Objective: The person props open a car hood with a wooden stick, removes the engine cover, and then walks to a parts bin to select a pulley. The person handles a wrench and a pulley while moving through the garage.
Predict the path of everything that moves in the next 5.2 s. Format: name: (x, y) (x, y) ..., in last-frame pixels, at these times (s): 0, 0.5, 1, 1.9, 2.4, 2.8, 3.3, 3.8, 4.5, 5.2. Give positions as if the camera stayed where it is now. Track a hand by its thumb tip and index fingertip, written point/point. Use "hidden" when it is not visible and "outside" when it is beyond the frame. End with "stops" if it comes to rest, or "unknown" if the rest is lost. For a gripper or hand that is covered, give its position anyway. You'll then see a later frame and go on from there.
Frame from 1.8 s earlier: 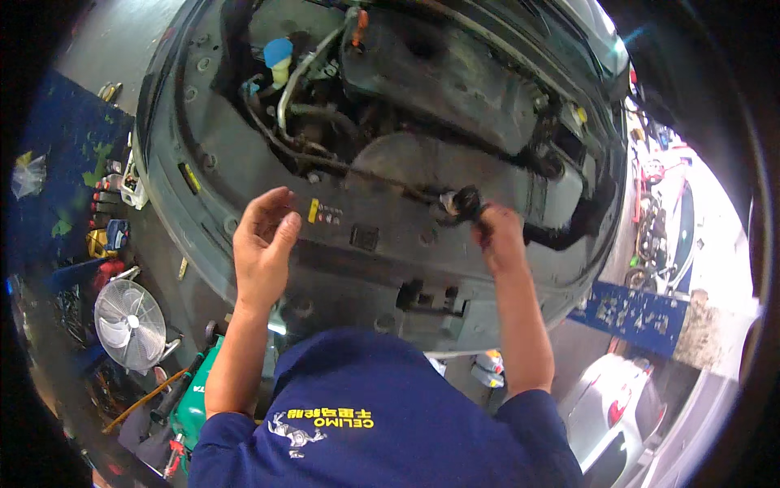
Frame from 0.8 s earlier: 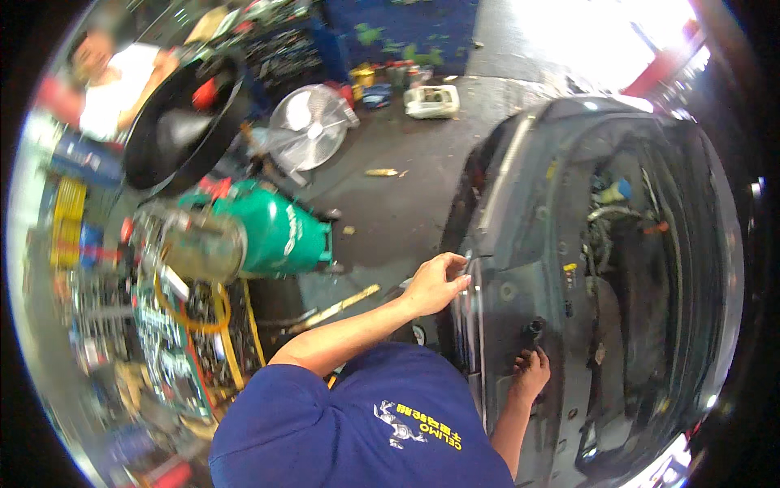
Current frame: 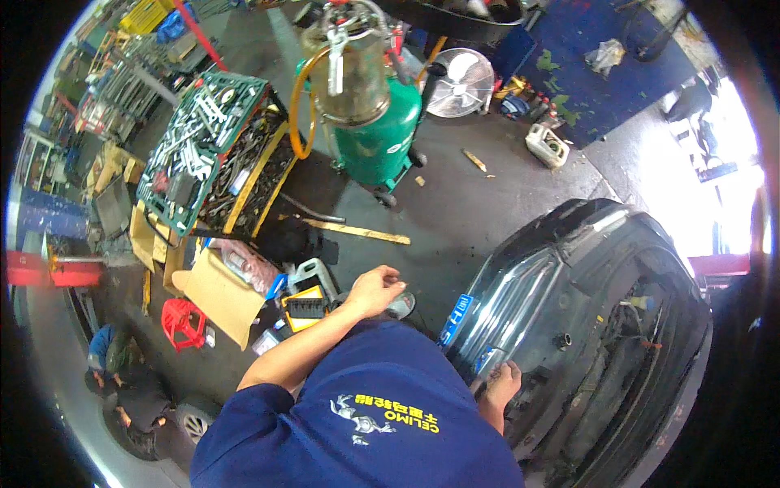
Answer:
long yellow wooden stick: (351, 229) (351, 229) (347, 237) (385, 321) (571, 365) outside outside outside outside outside
left hand: (401, 286)/(394, 274) (355, 308)/(347, 301) (344, 328)/(337, 323) (372, 285)/(379, 295) (513, 468)/(544, 442) (495, 452)/(510, 437) (503, 435)/(513, 423) (524, 416)/(533, 408) (558, 449)/(568, 439) (512, 449)/(531, 439)
right hand: (504, 365)/(507, 359) (406, 305)/(413, 301) (388, 250)/(391, 233) (409, 410)/(415, 406) (466, 463)/(478, 468) outside outside outside stops

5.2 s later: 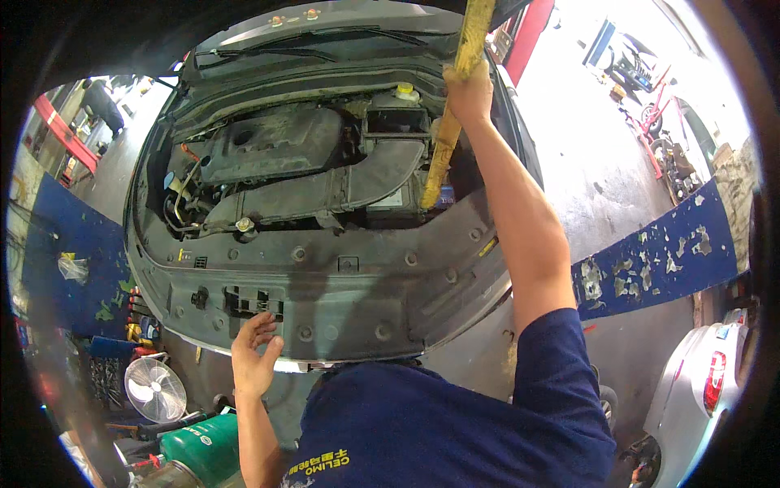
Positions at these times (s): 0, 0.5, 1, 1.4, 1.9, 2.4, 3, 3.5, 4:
long yellow wooden stick: (461, 85) (461, 90) (467, 38) (465, 50) (466, 61) stops
left hand: (279, 340)/(267, 315) (278, 332)/(264, 310) (294, 317)/(280, 299) (299, 326)/(284, 303) (278, 366)/(258, 345) (208, 305)/(201, 287) (182, 193)/(188, 193) (218, 184)/(219, 190) (220, 184)/(220, 187)
right hand: (446, 69)/(470, 68) (447, 79)/(467, 82) (441, 84)/(460, 81) (441, 79)/(461, 78) (472, 125)/(486, 106) (330, 265)/(335, 257) (315, 177)/(330, 179) (372, 151)/(386, 161) (361, 150)/(379, 163)

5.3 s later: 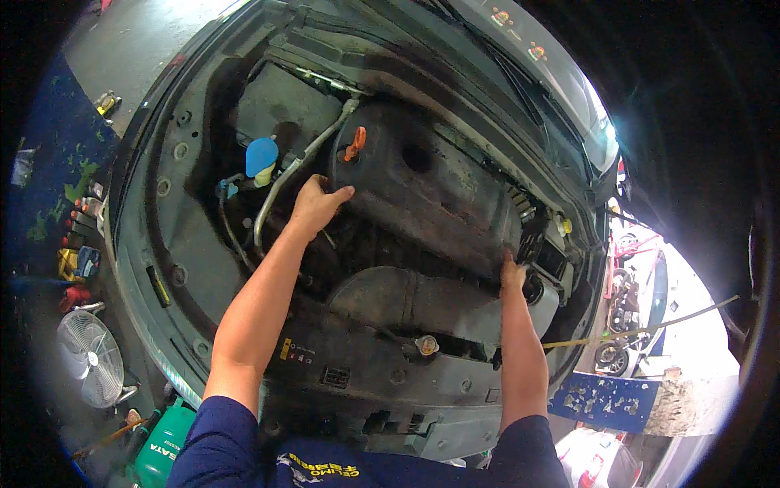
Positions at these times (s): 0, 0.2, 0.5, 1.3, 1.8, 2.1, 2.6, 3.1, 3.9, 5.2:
black plastic engine cover: (427, 193) (423, 187) (436, 185) (435, 195) (435, 195) (434, 197) (434, 190) (421, 192) (422, 192) (407, 186)
orange-handled oil dipstick: (355, 144) (355, 144) (348, 141) (545, 419) (490, 411) stops
left hand: (352, 189)/(330, 183) (351, 188)/(332, 184) (350, 192)/(329, 184) (342, 186)/(327, 177) (342, 191)/(328, 183) (345, 189)/(330, 185) (345, 187)/(329, 173) (336, 194)/(317, 181) (343, 199)/(321, 186) (352, 202)/(323, 189)
right hand: (506, 247)/(511, 257) (471, 196)/(491, 186) (341, 124)/(358, 121) (545, 425)/(545, 412) (485, 420)/(492, 418) (511, 404)/(524, 404) (525, 230)/(522, 243) (514, 168)/(516, 174) (517, 168)/(520, 170) (341, 110)/(359, 104)

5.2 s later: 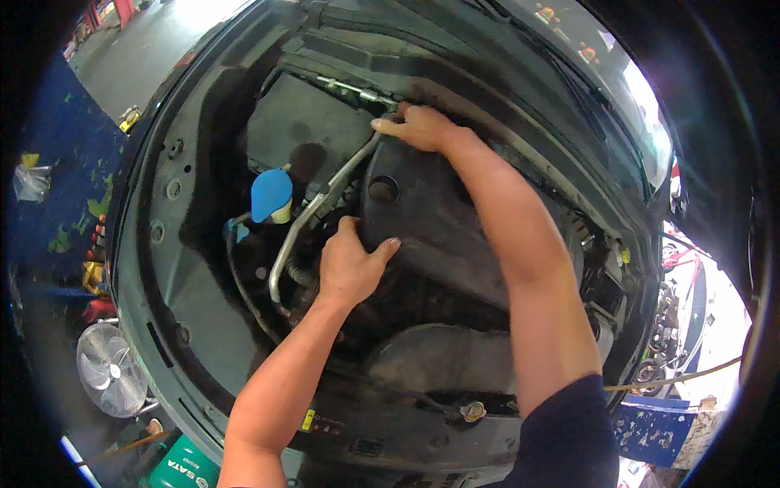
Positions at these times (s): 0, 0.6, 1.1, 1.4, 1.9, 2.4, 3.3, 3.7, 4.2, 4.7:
black plastic engine cover: (457, 220) (467, 222) (482, 218) (483, 218) (526, 254) (585, 363) (553, 428) stops
left hand: (392, 243)/(356, 225) (395, 248)/(360, 227) (391, 244)/(363, 220) (388, 242)/(362, 218) (390, 256)/(375, 219) (448, 330)/(441, 287) (519, 355)/(504, 316) (396, 422)/(387, 387) outside outside
right hand: (375, 127)/(396, 118) (382, 141)/(399, 125) (556, 230)/(570, 230) (569, 266)/(558, 286) (597, 300)/(582, 314) (603, 432)/(589, 423) outside outside outside outside

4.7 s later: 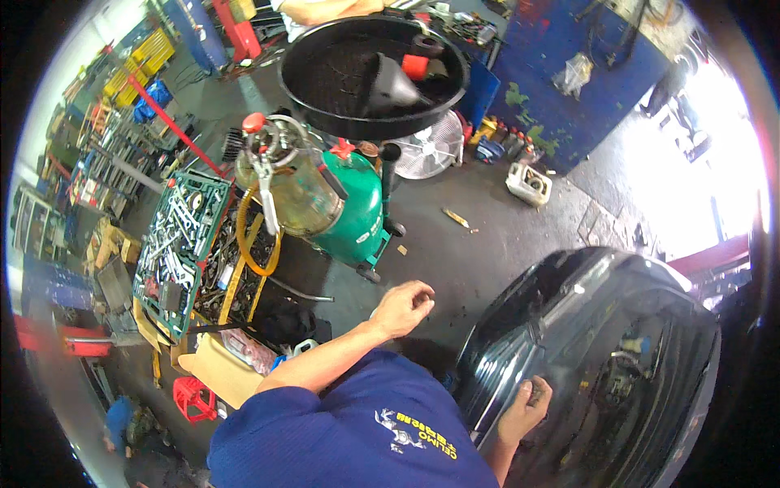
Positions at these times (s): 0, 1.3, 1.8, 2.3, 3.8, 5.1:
silver oil filter wrench: (264, 181) (229, 117) (527, 280) (579, 424) (589, 394) (493, 293)
left hand: (428, 301)/(426, 292) (246, 144)/(246, 133) (507, 317)/(507, 311) (567, 373)/(573, 361) (627, 327)/(627, 334) (469, 273)/(458, 265)
right hand: (528, 386)/(534, 378) (422, 285)/(429, 279) (526, 288)/(511, 277) (575, 422)/(568, 417) (598, 385)/(591, 380) (491, 307)/(481, 308)

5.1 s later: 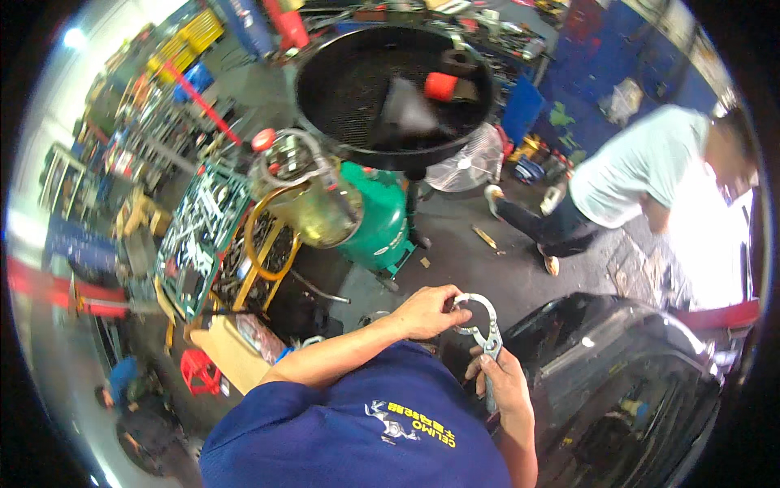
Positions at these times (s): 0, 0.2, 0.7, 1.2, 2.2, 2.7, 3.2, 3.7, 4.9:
silver oil filter wrench: (489, 343) (422, 304) (306, 165) (311, 198) (276, 205) hidden hidden hidden hidden
left hand: (468, 317)/(461, 304) (384, 276)/(384, 276) (271, 130)/(267, 125) (235, 138)/(237, 139) (377, 307)/(371, 299) (503, 336)/(509, 326) (534, 317)/(537, 311) (535, 289)/(534, 282) (573, 218)/(568, 215)
right hand: (483, 356)/(474, 354) (416, 317)/(411, 318) (286, 179)/(287, 184) (300, 215)/(302, 222) (451, 309)/(449, 315) (539, 370)/(530, 368) (540, 365)/(533, 364) (567, 338)/(562, 338) (622, 250)/(617, 252)

